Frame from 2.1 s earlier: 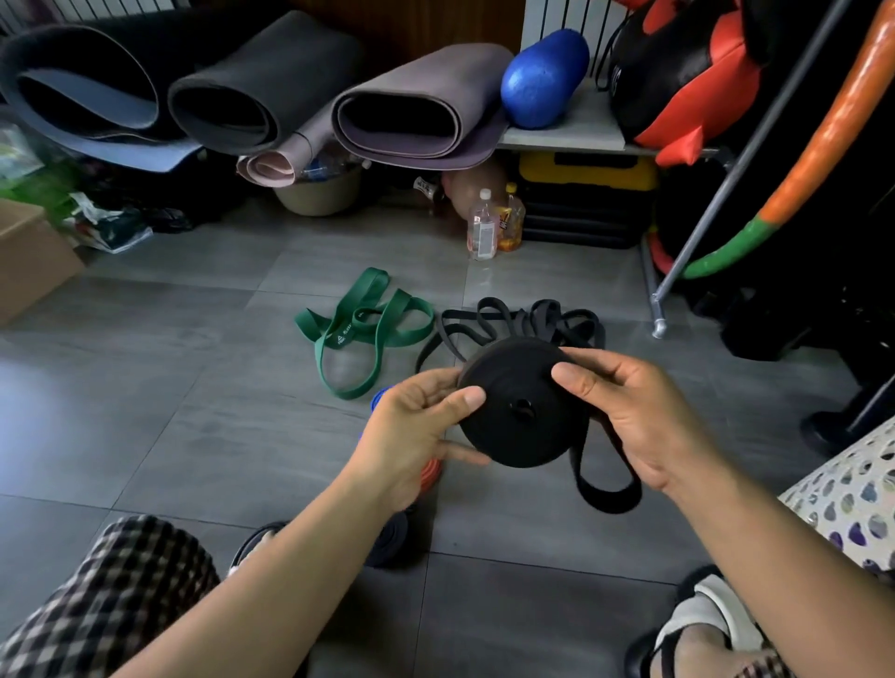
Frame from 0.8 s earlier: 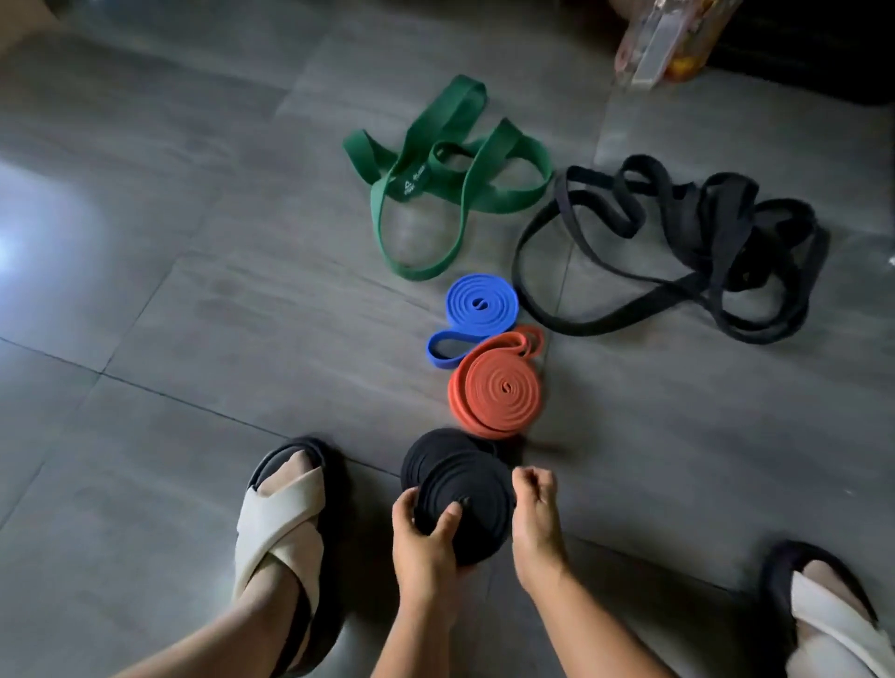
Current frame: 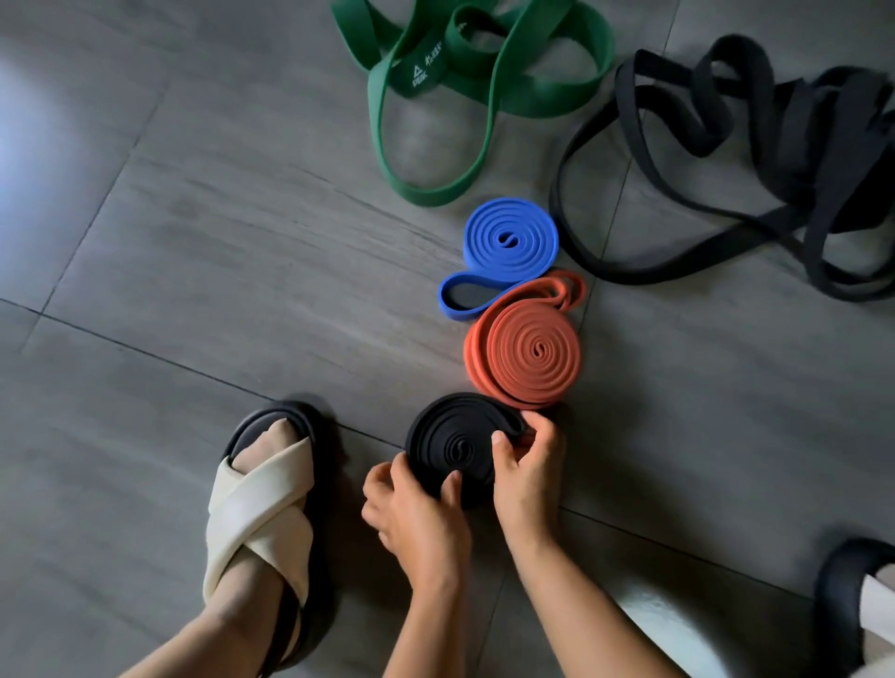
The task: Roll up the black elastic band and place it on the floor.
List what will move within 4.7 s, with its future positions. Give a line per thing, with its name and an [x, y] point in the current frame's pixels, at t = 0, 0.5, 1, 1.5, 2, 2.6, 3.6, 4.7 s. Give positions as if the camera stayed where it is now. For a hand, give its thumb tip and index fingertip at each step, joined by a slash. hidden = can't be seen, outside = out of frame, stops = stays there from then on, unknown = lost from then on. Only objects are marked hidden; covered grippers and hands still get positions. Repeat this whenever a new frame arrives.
wide black elastic band: [783, 168] [783, 168] [777, 183] outside outside outside outside outside
left hand: [451, 470]/[405, 452] [495, 432]/[413, 366] [517, 384]/[462, 330] outside unknown
right hand: [496, 433]/[519, 413] [600, 375]/[620, 360] [657, 272]/[674, 268] unknown

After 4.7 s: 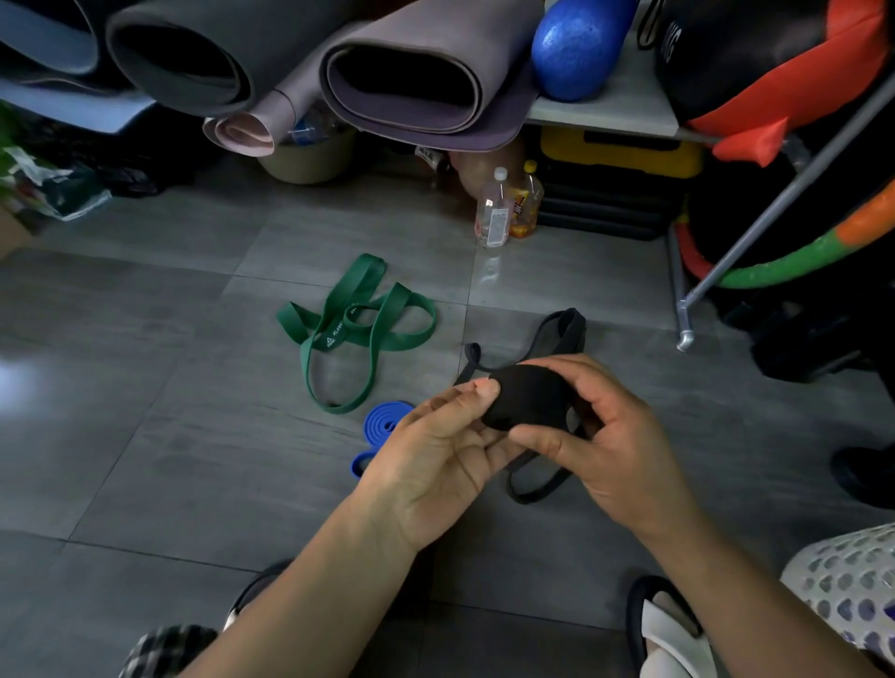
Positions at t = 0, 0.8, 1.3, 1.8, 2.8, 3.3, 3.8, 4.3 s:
wide black elastic band: [529, 398] [550, 389] [537, 418] [535, 401] [541, 393] [534, 420] [535, 372] [529, 388]
left hand: [498, 386]/[526, 376] [534, 424]/[530, 374] [528, 443]/[537, 389] [524, 434]/[522, 377] [519, 427]/[518, 366] [513, 452]/[547, 376] [528, 419]/[504, 348] [518, 419]/[526, 358]
right hand: [506, 430]/[505, 365] [537, 432]/[530, 355] [516, 442]/[512, 387] [516, 432]/[520, 377] [524, 441]/[539, 366] [524, 444]/[529, 391] [550, 411]/[540, 335] [521, 440]/[529, 350]

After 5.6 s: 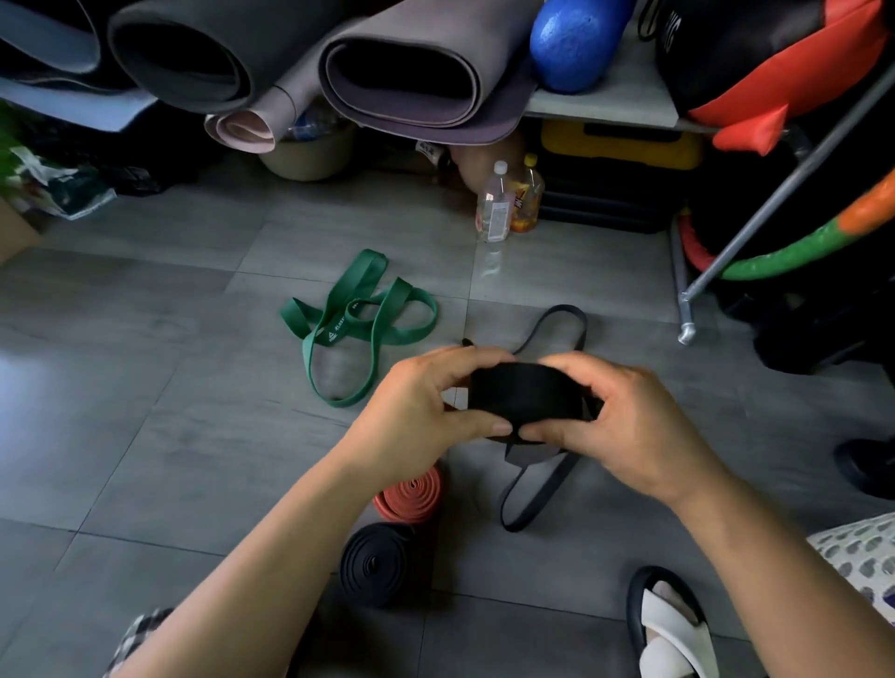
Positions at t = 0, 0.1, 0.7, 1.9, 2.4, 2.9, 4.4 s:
wide black elastic band: [526, 400] [524, 379] [512, 397] [515, 341] [510, 374] [514, 391] [504, 373]
left hand: [511, 425]/[526, 359] [505, 408]/[507, 338] [497, 423]/[500, 366] [495, 378]/[485, 323] [504, 409]/[489, 341] [495, 420]/[491, 322] [477, 390]/[476, 353]
right hand: [505, 439]/[510, 370] [527, 423]/[532, 350] [502, 439]/[512, 373] [531, 381]/[533, 349] [535, 417]/[533, 355] [521, 413]/[523, 373] [535, 369]/[521, 347]

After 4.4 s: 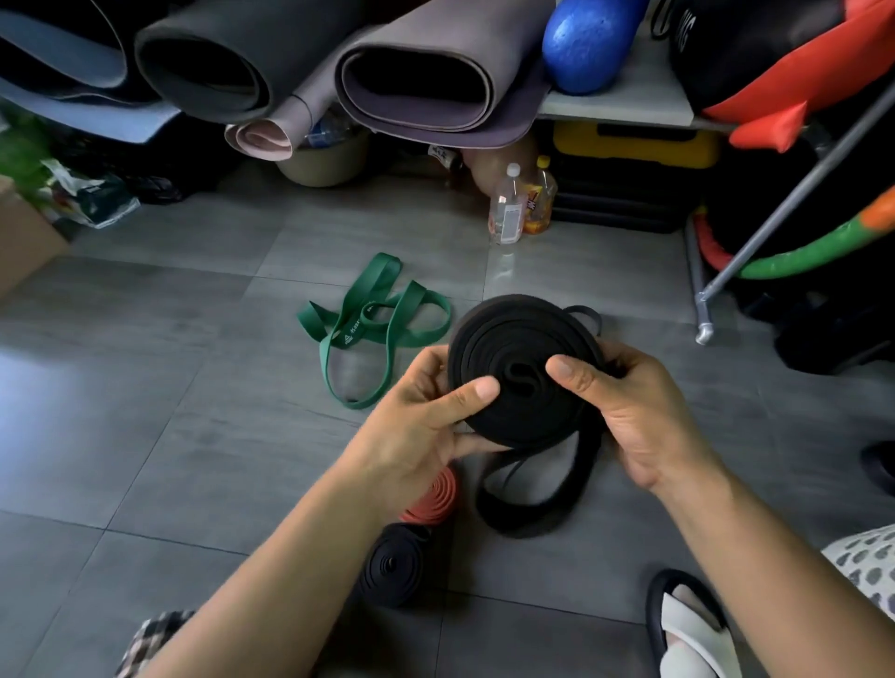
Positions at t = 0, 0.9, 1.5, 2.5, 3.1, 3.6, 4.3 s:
wide black elastic band: [523, 372] [504, 386] [354, 473] [292, 543] [299, 545] [304, 552] [304, 552]
narrow black elastic band: [585, 316] [585, 316] [585, 316] [585, 316] [585, 316] [517, 415] [600, 467]
left hand: [497, 389]/[494, 352] [472, 382]/[472, 352] [346, 447]/[344, 420] [291, 542]/[285, 530] [303, 556]/[277, 533] [298, 538]/[266, 526] [617, 493]/[617, 434]
right hand: [554, 367]/[539, 346] [535, 370]/[526, 352] [443, 431]/[428, 429] [325, 581]/[340, 559] [329, 583]/[353, 540] [505, 528]/[517, 509] [603, 471]/[604, 486]

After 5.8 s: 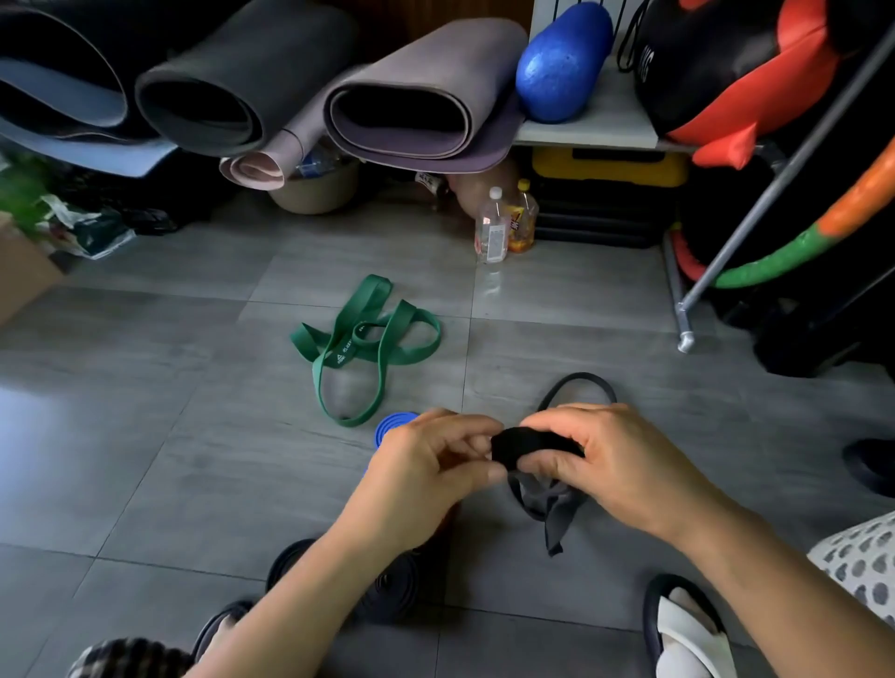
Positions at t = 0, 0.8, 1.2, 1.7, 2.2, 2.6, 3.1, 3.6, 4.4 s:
narrow black elastic band: [529, 449] [501, 426] [513, 448] [509, 404] [510, 400] [515, 418] [518, 426] [507, 393] [499, 395]
left hand: [503, 466]/[518, 441] [496, 441]/[504, 412] [505, 464]/[507, 424] [509, 438]/[491, 393] [513, 449]/[504, 400] [516, 454]/[485, 412] [521, 471]/[504, 411] [514, 432]/[486, 389] [523, 436]/[491, 397]
right hand: [505, 459]/[500, 435] [496, 439]/[472, 403] [490, 459]/[499, 442] [496, 412]/[486, 386] [489, 412]/[486, 389] [497, 438]/[489, 405] [504, 434]/[493, 417] [488, 433]/[496, 373] [497, 435]/[492, 412]

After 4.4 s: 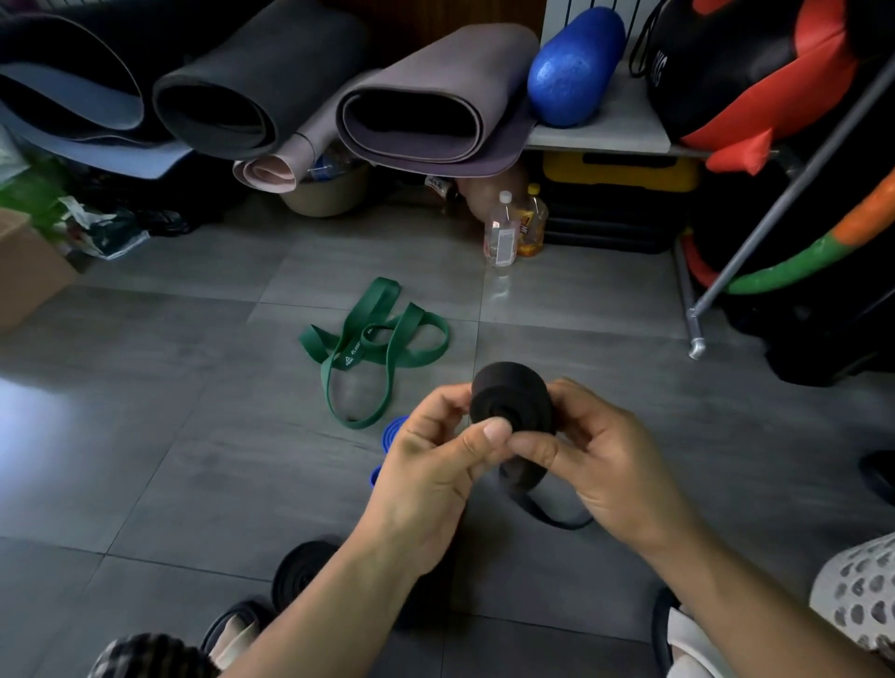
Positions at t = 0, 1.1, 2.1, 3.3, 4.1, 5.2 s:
narrow black elastic band: [510, 401] [507, 394] [513, 424] [508, 392] [511, 409] [503, 429]
left hand: [536, 443]/[503, 403] [497, 417]/[488, 394] [494, 439]/[500, 404] [493, 410]/[488, 386] [500, 431]/[494, 386] [513, 456]/[495, 407]
right hand: [509, 442]/[504, 418] [511, 420]/[504, 411] [512, 450]/[509, 401] [529, 405]/[510, 378] [529, 424]/[514, 380] [507, 447]/[499, 395]

